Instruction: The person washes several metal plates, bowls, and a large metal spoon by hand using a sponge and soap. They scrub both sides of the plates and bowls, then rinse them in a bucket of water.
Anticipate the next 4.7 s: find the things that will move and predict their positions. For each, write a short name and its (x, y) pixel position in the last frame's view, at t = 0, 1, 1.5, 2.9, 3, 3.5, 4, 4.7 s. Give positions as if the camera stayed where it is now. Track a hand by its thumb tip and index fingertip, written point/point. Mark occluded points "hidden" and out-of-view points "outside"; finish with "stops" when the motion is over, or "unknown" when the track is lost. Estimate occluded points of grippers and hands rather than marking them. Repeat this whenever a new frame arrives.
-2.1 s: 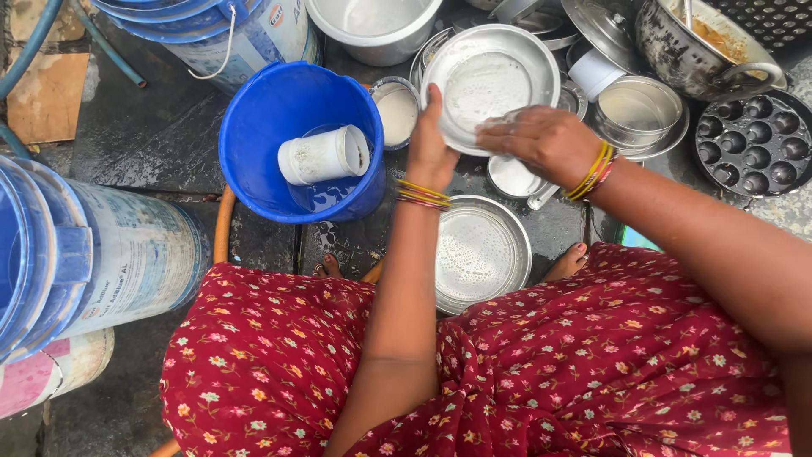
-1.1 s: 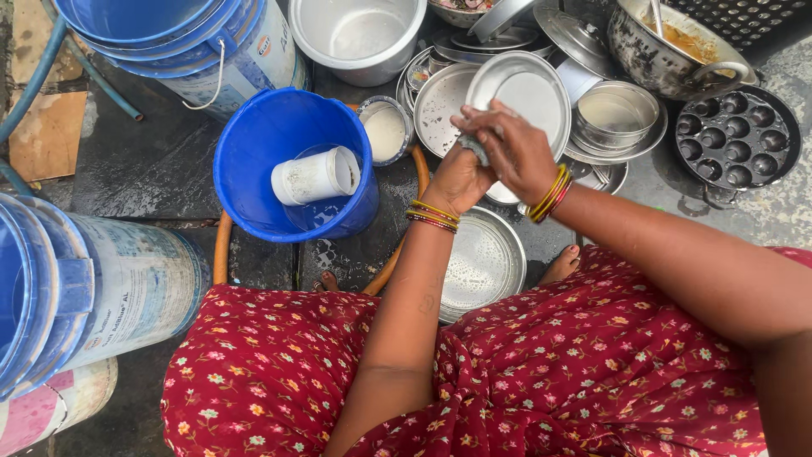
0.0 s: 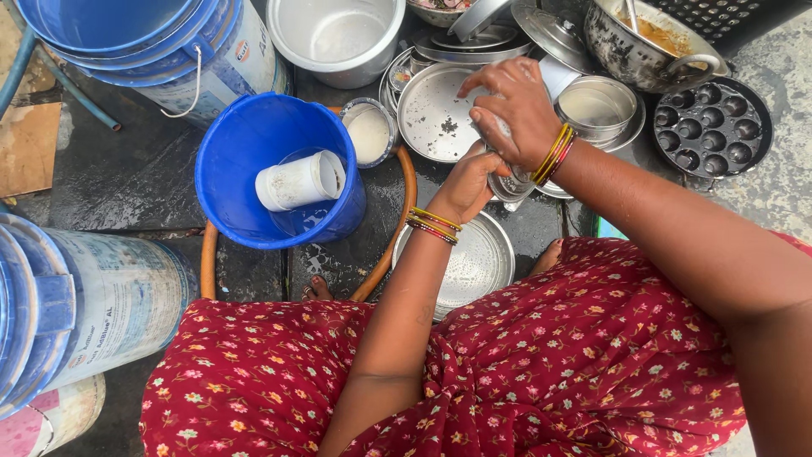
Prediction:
small steel plate: (510, 133) (514, 138) (501, 124) (455, 118) (474, 124) (456, 105) (434, 131) (416, 250)
grey-green scrubbing sponge: (500, 126) (495, 117) hidden hidden hidden (456, 147) (489, 162) (630, 217)
left hand: (504, 162)/(515, 140) (497, 159)/(507, 138) (455, 114)/(495, 106) (399, 111)/(426, 105) (415, 112)/(438, 107) (404, 110)/(403, 101) (405, 135)/(402, 124) (403, 224)/(404, 210)
right hand: (495, 95)/(491, 98) (485, 93)/(483, 97) (490, 74)/(477, 43) (471, 164)/(448, 124) (461, 156)/(443, 108) (460, 156)/(439, 138) (494, 161)/(469, 154) (623, 227)/(631, 223)

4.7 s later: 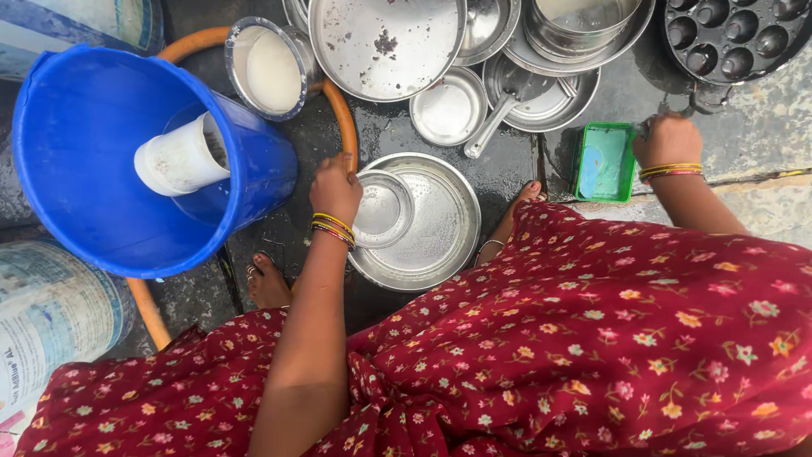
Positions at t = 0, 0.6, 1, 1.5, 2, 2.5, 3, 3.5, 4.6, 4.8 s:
steel bowl: (448, 107) (458, 103) (478, 135) (490, 114) (410, 80) (423, 95) (422, 101) (422, 106) (374, 129) (380, 125)
grey-green scrubbing sponge: (644, 129) (606, 164) (491, 148) (546, 157) (592, 164) (592, 189) (612, 184) (600, 182) (624, 150) (704, 61)
green soap dish: (605, 163) (605, 163) (605, 163) (605, 163) (605, 163) (607, 163) (603, 173) (618, 188) stops
left hand: (357, 181)/(355, 162) (448, 149)/(453, 152) (459, 193)/(460, 193) (464, 173)/(462, 177) (350, 95)/(359, 87) (375, 104)/(379, 101) (379, 99)/(385, 94) (386, 76)/(394, 70) (305, 119)/(313, 105) (339, 96)/(338, 77)
right hand: (635, 143)/(646, 136) (603, 173)/(607, 165) (514, 156)/(490, 142) (493, 172)/(501, 167) (577, 178)/(594, 145) (570, 186)/(590, 182) (607, 177)/(606, 165) (664, 161)/(660, 151) (609, 153)/(639, 143) (714, 78)/(753, 40)

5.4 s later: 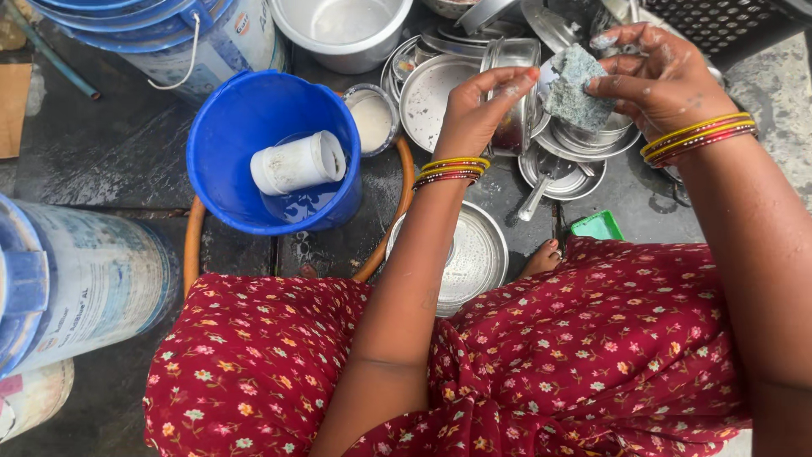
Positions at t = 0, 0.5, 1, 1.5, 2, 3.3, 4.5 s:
steel bowl: (513, 96) (446, 74) (433, 75) (474, 155) (519, 132) (517, 106) (448, 101)
grey-green scrubbing sponge: (577, 86) (506, 65) (554, 48) (536, 113) hidden (524, 47) hidden
left hand: (532, 78)/(534, 70) (474, 73)/(476, 64) (451, 67)/(454, 60) (475, 158)/(477, 150) (105, 189)/(106, 196) (475, 71)/(476, 120) (382, 83)/(427, 107)
right hand: (596, 85)/(608, 36) (521, 67)/(531, 27) (573, 26)/(575, 34) (514, 140)/(500, 102) (502, 124)/(508, 105) (520, 16)/(513, 31) (444, 108)/(424, 73)

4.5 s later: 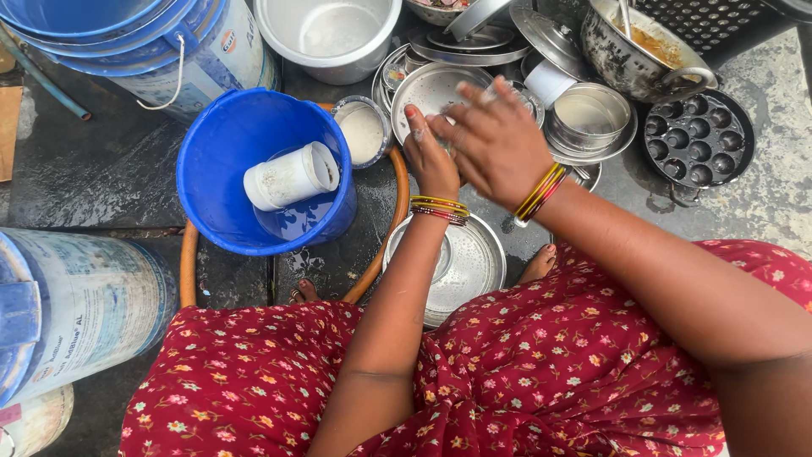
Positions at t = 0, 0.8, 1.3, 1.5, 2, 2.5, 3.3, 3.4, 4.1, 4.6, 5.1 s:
steel bowl: (472, 133) (495, 137) (477, 116) (492, 133) (507, 152) (489, 120) (453, 125) (461, 109) (462, 106) (460, 138) (489, 130)
grey-green scrubbing sponge: hidden hidden hidden hidden (494, 102) (483, 123) (468, 153) (469, 157) (476, 150) (466, 121) (471, 108)
left hand: (411, 112)/(451, 137) (433, 104)/(452, 142) (426, 104)/(444, 105) (448, 108)/(465, 111) (491, 122)/(489, 146) (441, 113)/(460, 108) (420, 102)/(415, 93) (434, 99)/(423, 83) (422, 100)/(422, 75) (438, 107)/(448, 85) (452, 110)/(458, 85)
right hand: (469, 140)/(454, 107) (504, 83)/(486, 79) (494, 126)/(515, 73) (488, 116)/(504, 55) (496, 93)/(502, 99) (512, 106)/(518, 124) (483, 173)/(476, 165) (466, 170)/(464, 156) (477, 174)/(469, 157) (499, 150)/(484, 118) (491, 135)/(494, 116)

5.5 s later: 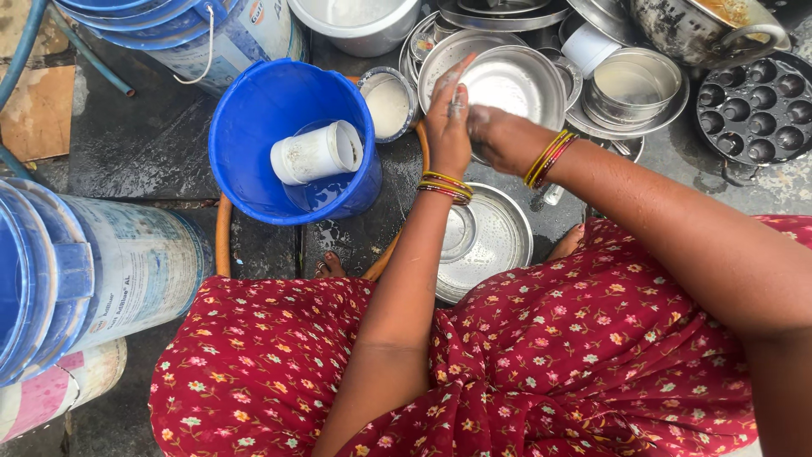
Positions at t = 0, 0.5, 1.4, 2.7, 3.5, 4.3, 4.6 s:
steel bowl: (510, 102) (488, 102) (463, 121) (477, 118) (442, 231) stops
grey-green scrubbing sponge: (477, 123) (493, 126) hidden (474, 147) (618, 67) hidden hidden
large metal serving spoon: (556, 192) (556, 192) (556, 192) (556, 192) (556, 192) (558, 158) (573, 156)
left hand: (462, 85)/(467, 58) (450, 80)/(454, 54) (434, 79)/(442, 61) (441, 107)/(440, 87) (436, 214)/(441, 199) (469, 201)/(470, 190) (474, 198)/(475, 188)
right hand: (488, 144)/(473, 132) (516, 130)/(489, 116) (480, 171)/(486, 152) (479, 170)/(475, 145) (630, 65)/(649, 63) (536, 176)/(562, 161) (552, 194)/(581, 176)

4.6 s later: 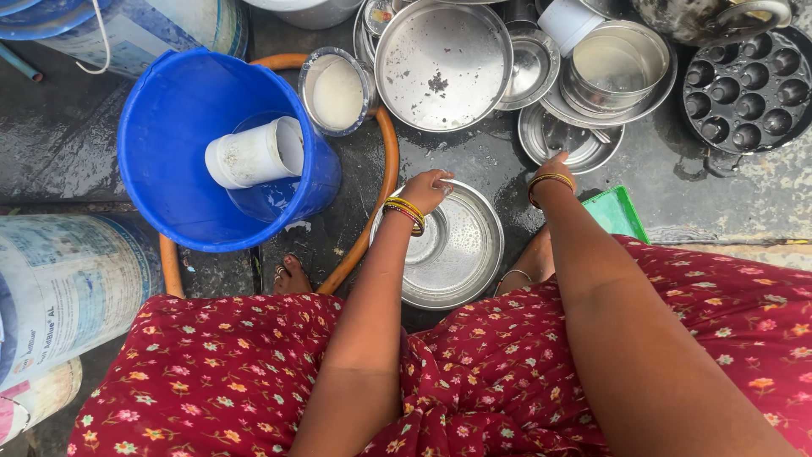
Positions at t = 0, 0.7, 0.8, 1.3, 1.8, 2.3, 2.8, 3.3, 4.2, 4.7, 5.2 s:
grey-green scrubbing sponge: hidden (506, 161) (500, 161) (506, 79) (491, 70) (562, 6) (519, 80) (502, 100) (565, 21) (593, 19) (536, 17)
large metal serving spoon: (558, 142) (430, 180) (419, 159) (487, 125) (512, 109) (521, 139) (495, 102) (488, 103) (508, 122) (508, 127) (480, 147)
left hand: (450, 191)/(452, 178) (511, 122)/(518, 119) (492, 121)/(498, 115) (499, 132)/(498, 131) (520, 143)/(514, 140) (522, 149)/(514, 149) (495, 130)/(490, 121) (489, 130)/(487, 119) (504, 137)/(493, 116) (502, 129)/(497, 123) (491, 120)/(461, 99)
right hand: (536, 179)/(567, 159) (507, 190)/(531, 146) (501, 184)/(514, 137) (520, 90)/(513, 73) (510, 79)/(498, 63) (555, 28)/(543, 10) (521, 82)/(522, 66) (524, 88)/(518, 77) (553, 51)/(541, 35) (592, 22)/outside (533, 56)/(516, 21)

